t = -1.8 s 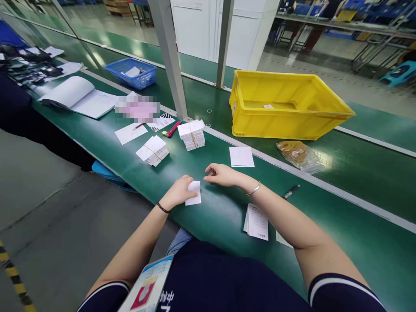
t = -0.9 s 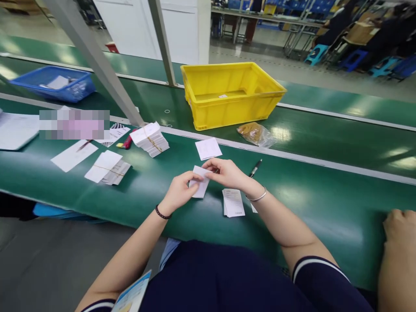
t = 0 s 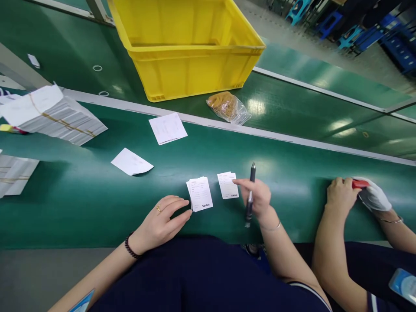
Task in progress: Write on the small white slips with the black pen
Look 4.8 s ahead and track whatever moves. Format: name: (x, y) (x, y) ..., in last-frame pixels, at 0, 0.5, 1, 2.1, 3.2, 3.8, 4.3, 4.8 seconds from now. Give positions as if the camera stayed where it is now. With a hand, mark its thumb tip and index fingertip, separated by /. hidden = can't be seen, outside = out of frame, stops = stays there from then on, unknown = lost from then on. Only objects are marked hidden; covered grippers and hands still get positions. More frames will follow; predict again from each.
black pen: (250, 195) (271, 195) (237, 189) (224, 194) (222, 198) (220, 198) (230, 191) (217, 185)
pair of small white slips: (228, 185) (271, 172) (306, 172) stops
left hand: (184, 213)/(191, 213) (190, 213)/(195, 212) (194, 212)/(197, 207) stops
right hand: (242, 186)/(235, 181) (264, 192)/(262, 186) (234, 186)/(220, 180) (202, 194)/(201, 196) (199, 196)/(198, 199) (199, 195)/(198, 201) (211, 182)/(207, 176) (206, 180)/(213, 175)

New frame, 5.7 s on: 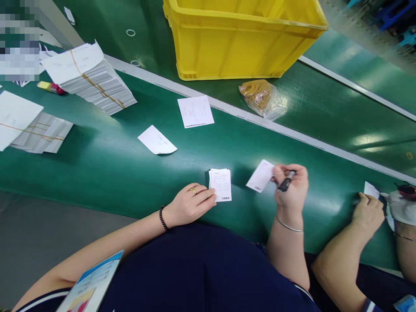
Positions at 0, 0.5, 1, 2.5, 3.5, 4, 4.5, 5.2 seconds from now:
black pen: (286, 181) (297, 186) (251, 193) (250, 193) (309, 178) (332, 194) (251, 193) (247, 195)
small white slip: (261, 176) (296, 183) stops
small white slip: (221, 185) (221, 185) (221, 185) (221, 185) (288, 178) stops
right hand: (274, 168)/(285, 169) (294, 174)/(273, 165) (224, 188)/(224, 188) (224, 187)/(225, 190) (300, 169)/(314, 169) (324, 174)/(309, 168) (227, 186)/(225, 185) (223, 187)/(220, 189)

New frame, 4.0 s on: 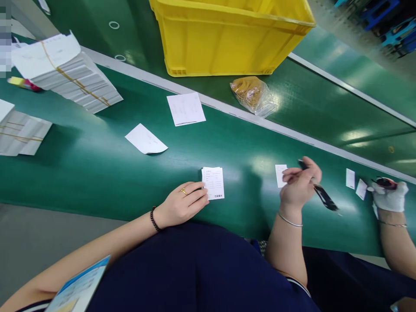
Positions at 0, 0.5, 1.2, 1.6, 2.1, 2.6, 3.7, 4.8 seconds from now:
black pen: (319, 188) (242, 190) (238, 193) (237, 194) (239, 194) (230, 185) (259, 188) (237, 193)
small white slip: (213, 183) (213, 183) (213, 183) (213, 183) (213, 183) (213, 183) (264, 176) (264, 176)
right hand: (312, 169)/(298, 164) (218, 185)/(216, 184) (214, 186)/(211, 188) (214, 186)/(211, 189) (215, 186)/(211, 189) (225, 175)/(225, 170) (247, 178)/(229, 169) (213, 186)/(208, 188)

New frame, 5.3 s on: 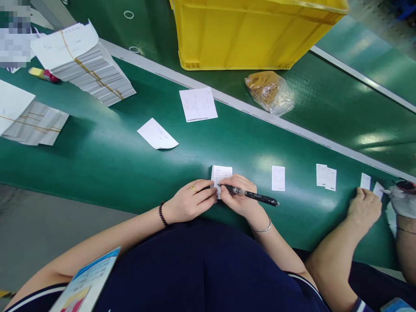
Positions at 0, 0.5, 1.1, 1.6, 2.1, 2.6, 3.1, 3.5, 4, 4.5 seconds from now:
black pen: (249, 194) (262, 191) (240, 189) (258, 187) (298, 179) (276, 196) (252, 195) (248, 195) (247, 195) (255, 191)
small white slip: (222, 179) (222, 179) (222, 182) (232, 184) (284, 181) stops
right hand: (223, 185)/(219, 187) (233, 179)/(227, 175) (236, 173)/(231, 168) (246, 172)/(258, 168) (294, 170)/(302, 168) (249, 184)/(242, 177) (227, 185)/(221, 185) (229, 183)/(224, 188) (223, 185)/(217, 186) (228, 183)/(223, 183)

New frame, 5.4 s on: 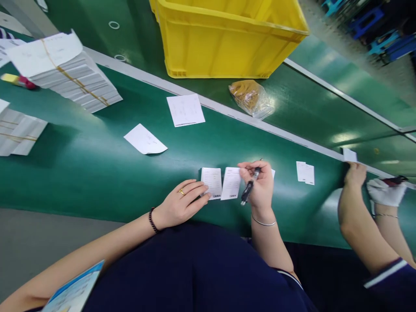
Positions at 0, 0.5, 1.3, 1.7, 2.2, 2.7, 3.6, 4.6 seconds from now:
black pen: (251, 183) (286, 180) (242, 191) (238, 192) (236, 192) (237, 191) (239, 187) (324, 192)
small white slip: (231, 184) (273, 181) stops
small white slip: (211, 183) (211, 183) (211, 183) (211, 183) (211, 183) (211, 183) (216, 185) (275, 184)
right hand: (242, 169)/(252, 167) (285, 173)/(293, 173) (218, 186)/(216, 186) (215, 186)/(212, 189) (214, 186)/(212, 189) (214, 186)/(212, 189) (224, 174)/(235, 169) (314, 172)/(299, 166)

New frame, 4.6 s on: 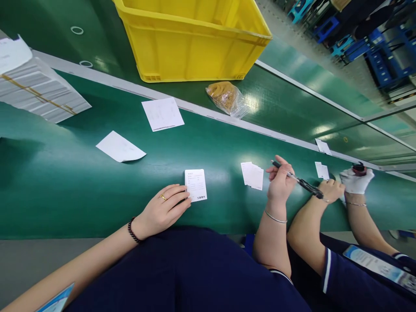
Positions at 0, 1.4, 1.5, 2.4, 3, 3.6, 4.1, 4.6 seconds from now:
black pen: (298, 180) (217, 191) (217, 191) (224, 186) (211, 189) (209, 189) (250, 184) (275, 176)
small white slip: (196, 185) (196, 185) (196, 185) (196, 185) (196, 185) (195, 186) (236, 183) (262, 180)
right hand: (287, 163)/(275, 159) (195, 187)/(191, 191) (195, 187)/(191, 190) (198, 185)/(195, 187) (208, 175)/(203, 171) (205, 178)/(202, 173) (237, 168)/(249, 166) (275, 168)/(282, 170)

